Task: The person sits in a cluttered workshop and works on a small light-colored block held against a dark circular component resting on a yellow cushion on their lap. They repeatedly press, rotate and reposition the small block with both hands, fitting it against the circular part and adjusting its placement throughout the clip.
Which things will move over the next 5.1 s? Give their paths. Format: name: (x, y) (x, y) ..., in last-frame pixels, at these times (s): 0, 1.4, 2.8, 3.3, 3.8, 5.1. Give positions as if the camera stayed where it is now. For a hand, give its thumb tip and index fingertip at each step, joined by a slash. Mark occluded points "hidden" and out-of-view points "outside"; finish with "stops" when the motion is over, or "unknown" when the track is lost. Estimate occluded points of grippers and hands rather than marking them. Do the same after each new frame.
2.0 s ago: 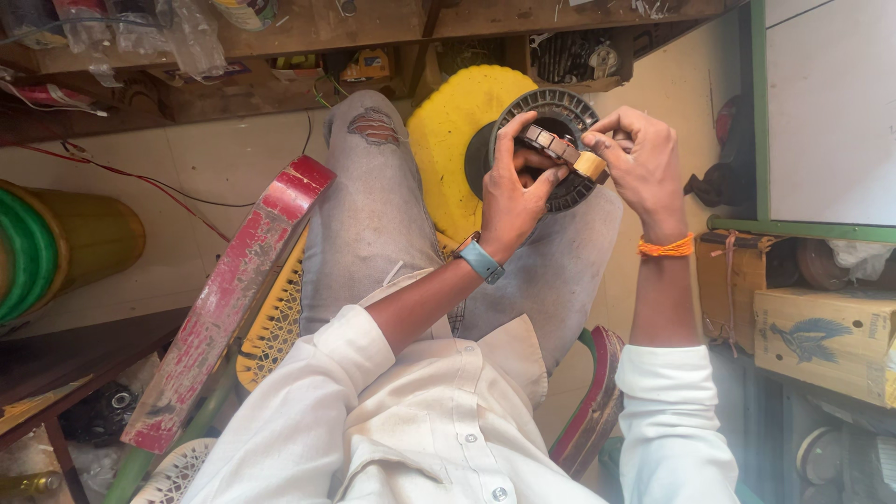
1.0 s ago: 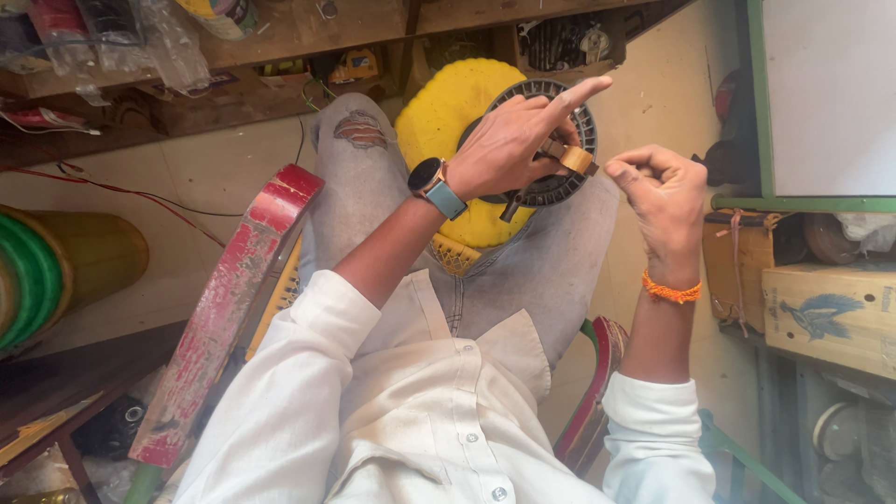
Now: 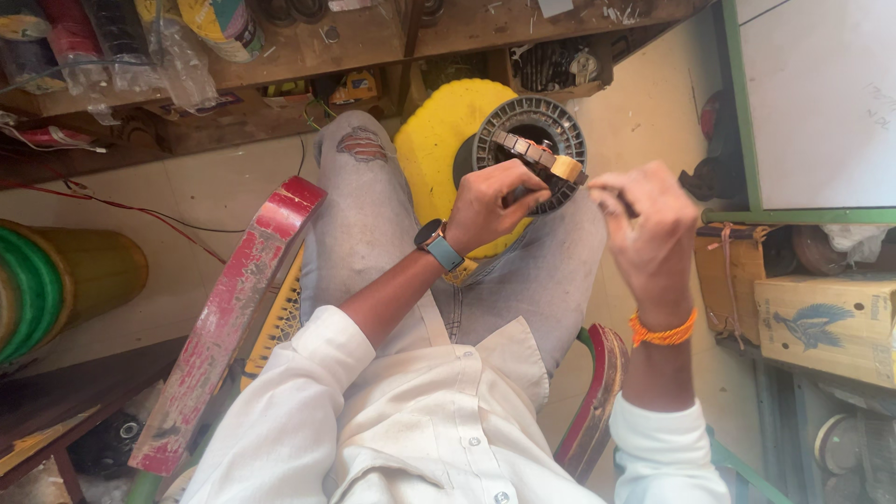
left hand: (547, 198)/(540, 191) (551, 175)/(578, 140) (547, 189)/(546, 178) (545, 179)/(538, 177) (544, 167)/(533, 167) (551, 169)/(588, 82)
right hand: (596, 194)/(599, 183) (612, 180)/(613, 178) (592, 166)/(601, 159) (580, 131)/(593, 129) (574, 131)/(580, 128) (587, 187)/(590, 188)

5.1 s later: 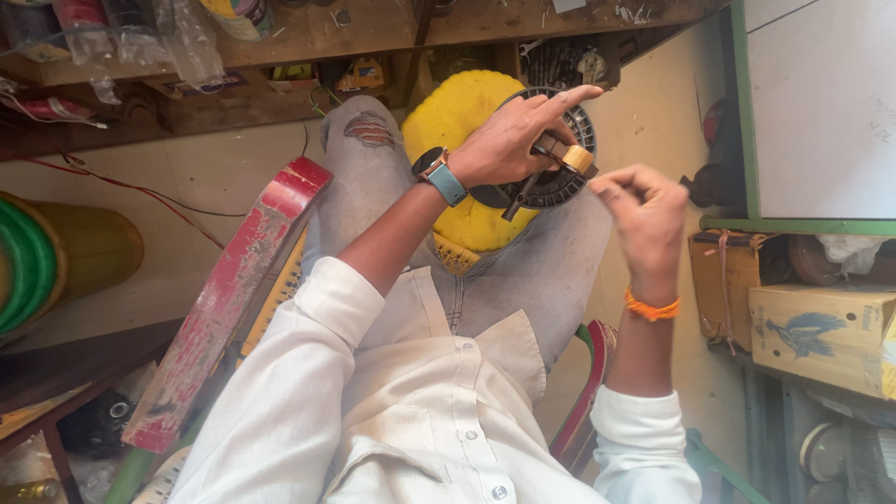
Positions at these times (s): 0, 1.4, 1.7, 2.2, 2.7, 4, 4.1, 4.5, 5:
segmented metal stator with shaft and tan block: (557, 148) (557, 153) (551, 150) (553, 155) (560, 158) (558, 169) (558, 168) (562, 164) (565, 156)
left hand: (557, 167)/(599, 81) (561, 187)/(542, 135) (555, 189)/(529, 141) (544, 173)/(532, 132) (558, 162)/(584, 126) (554, 186)/(597, 132) (554, 185)/(592, 136) (554, 183)/(587, 145) (551, 219)/(553, 207)
right hand: (592, 187)/(595, 188) (597, 155)/(598, 147) (579, 161)/(580, 152) (582, 133)/(581, 127) (581, 146)/(578, 142) (593, 194)/(600, 192) (588, 196)/(594, 193) (558, 206)/(562, 203) (557, 241)/(562, 228)

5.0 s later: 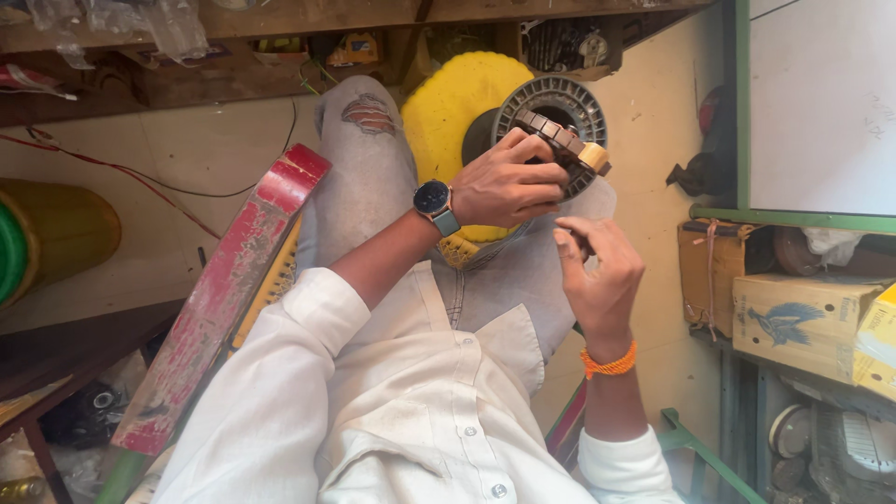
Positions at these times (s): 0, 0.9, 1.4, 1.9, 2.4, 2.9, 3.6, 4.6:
left hand: (551, 208)/(552, 196) (553, 147)/(543, 148) (556, 144)/(601, 115) (556, 156)/(606, 99) (548, 162)/(577, 134) (543, 160)/(577, 133) (552, 158)/(546, 160) (556, 145)/(572, 105)
right hand: (557, 232)/(563, 219) (585, 112)/(587, 104) (600, 141)/(596, 137) (592, 166)/(595, 170) (564, 183)/(571, 178) (521, 225)/(522, 215) (597, 126)/(597, 117) (600, 141)/(603, 140)

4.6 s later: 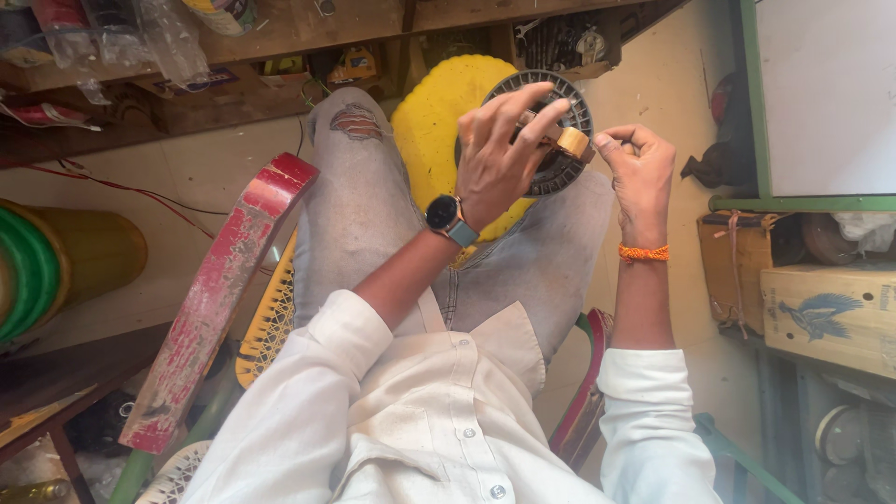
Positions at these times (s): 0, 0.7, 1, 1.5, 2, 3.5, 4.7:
left hand: (549, 145)/(558, 103) (550, 152)/(576, 129) (545, 163)/(573, 131) (551, 171)/(579, 138) (553, 169)/(578, 132) (568, 153)/(555, 156) (555, 153)/(598, 81)
right hand: (598, 138)/(602, 138) (606, 145)/(608, 145) (615, 152)/(618, 153) (584, 176)/(593, 174) (562, 186)/(563, 178) (597, 112)/(599, 109) (582, 168)/(588, 163)

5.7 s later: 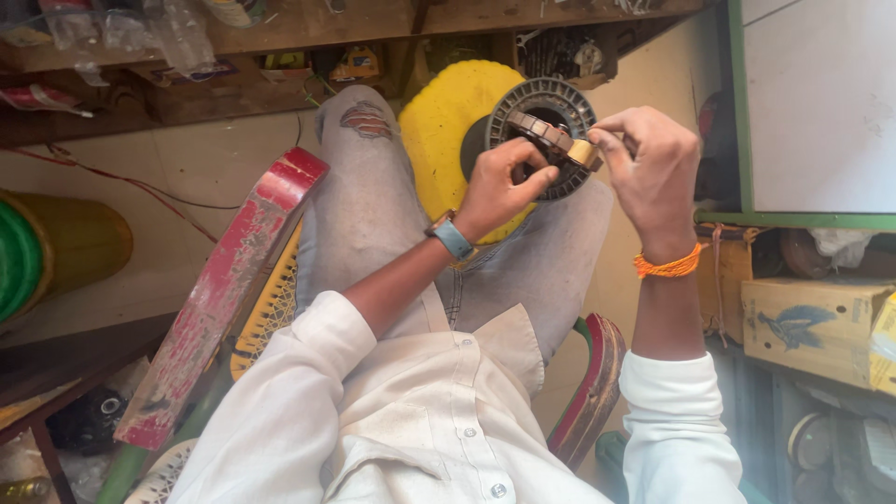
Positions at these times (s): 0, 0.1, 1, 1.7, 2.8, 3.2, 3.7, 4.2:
left hand: (553, 174)/(539, 172) (556, 174)/(541, 173) (551, 164)/(604, 84) (551, 178)/(583, 157) (549, 156)/(546, 152) (556, 160)/(538, 158) (548, 157)/(597, 93) (556, 171)/(596, 90)
right hand: (597, 132)/(602, 127) (602, 127)/(604, 121) (606, 145)/(608, 147) (544, 201)/(549, 193) (588, 120)/(588, 119) (585, 129)/(588, 124) (595, 127)/(597, 126) (588, 188)/(592, 187)

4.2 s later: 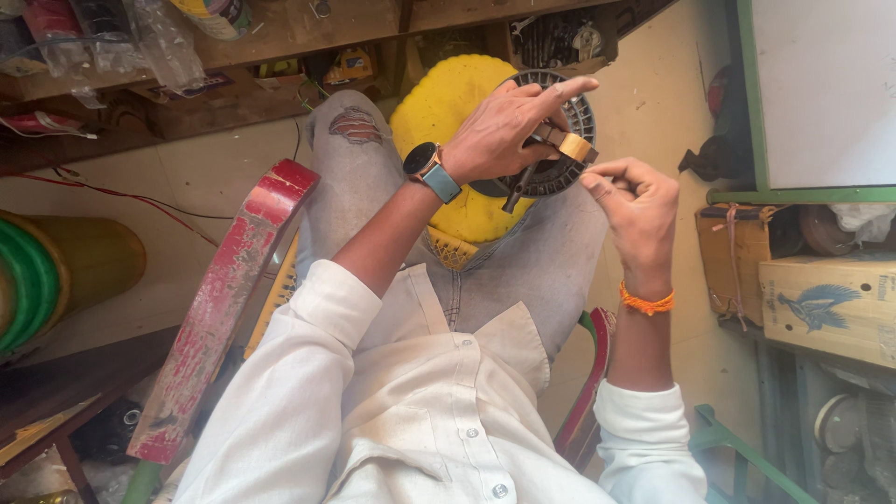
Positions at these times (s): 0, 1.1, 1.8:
right hand: (587, 178)/(591, 176) (576, 184)/(580, 184) (544, 193)/(549, 188)

